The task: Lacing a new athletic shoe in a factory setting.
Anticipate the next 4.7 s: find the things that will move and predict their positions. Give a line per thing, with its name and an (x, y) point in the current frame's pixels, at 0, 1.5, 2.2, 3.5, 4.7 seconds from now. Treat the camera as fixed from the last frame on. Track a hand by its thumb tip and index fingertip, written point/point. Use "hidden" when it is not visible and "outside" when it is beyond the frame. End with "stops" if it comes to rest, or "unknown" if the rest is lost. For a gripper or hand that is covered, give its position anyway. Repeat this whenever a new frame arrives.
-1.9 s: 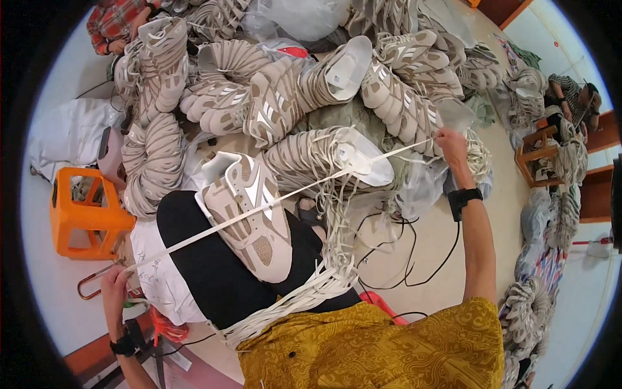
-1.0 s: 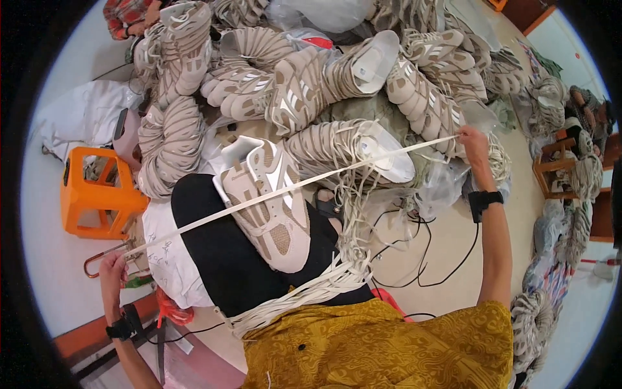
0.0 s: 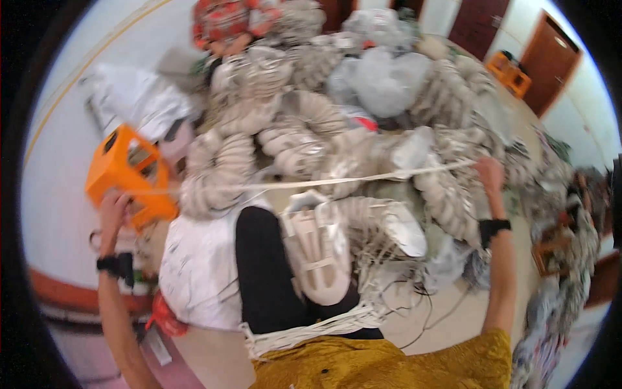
flat cream shoelace: (306, 184) (246, 176) (283, 210) (228, 231) (431, 315)
left hand: (122, 193)/(124, 204) (104, 234)/(104, 242) (266, 205)/(275, 209) (171, 222)/(182, 212) (166, 247)/(169, 251)
right hand: (480, 164)/(480, 162) (442, 132)/(446, 135) (324, 230)/(314, 222) (371, 221)/(365, 201) (412, 258)/(415, 254)

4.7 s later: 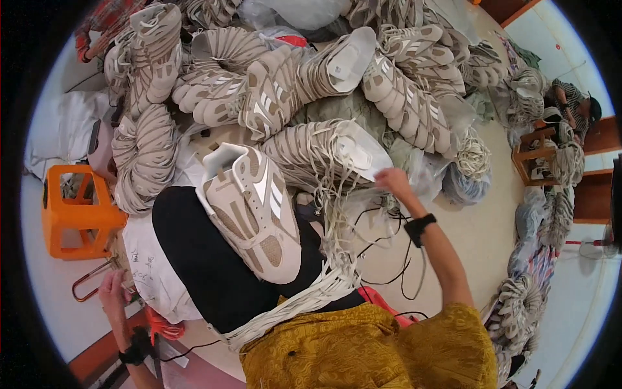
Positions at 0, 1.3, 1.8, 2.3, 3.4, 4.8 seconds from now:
flat cream shoelace: (413, 243) (284, 237) (190, 213) (250, 226) (276, 257) (263, 229)
left hand: (117, 275)/(122, 276) (276, 274)/(271, 256) (107, 309)/(118, 296) (84, 287)/(88, 283) (244, 282)/(255, 276) (272, 277)/(274, 266)
right hand: (375, 182)/(378, 176) (309, 247)/(302, 246) (379, 175)/(378, 171) (496, 159)/(497, 159) (320, 231)/(311, 222) (270, 221)/(276, 219)

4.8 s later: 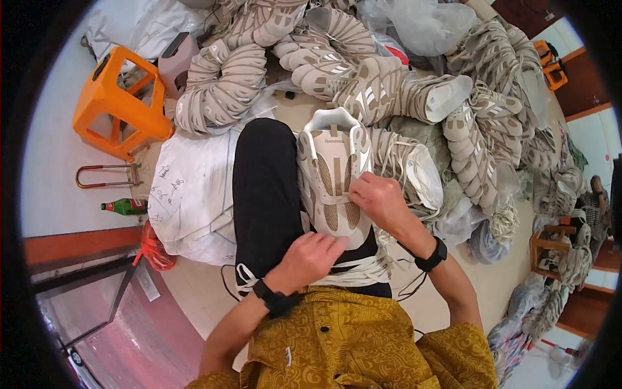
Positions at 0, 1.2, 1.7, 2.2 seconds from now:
left hand: (333, 243)/(341, 234) (335, 223)/(342, 213) (334, 226)/(341, 218) (331, 223)/(338, 216)
right hand: (354, 193)/(362, 194) (354, 192)/(356, 189) (350, 191)/(351, 189) (345, 192)/(345, 191)

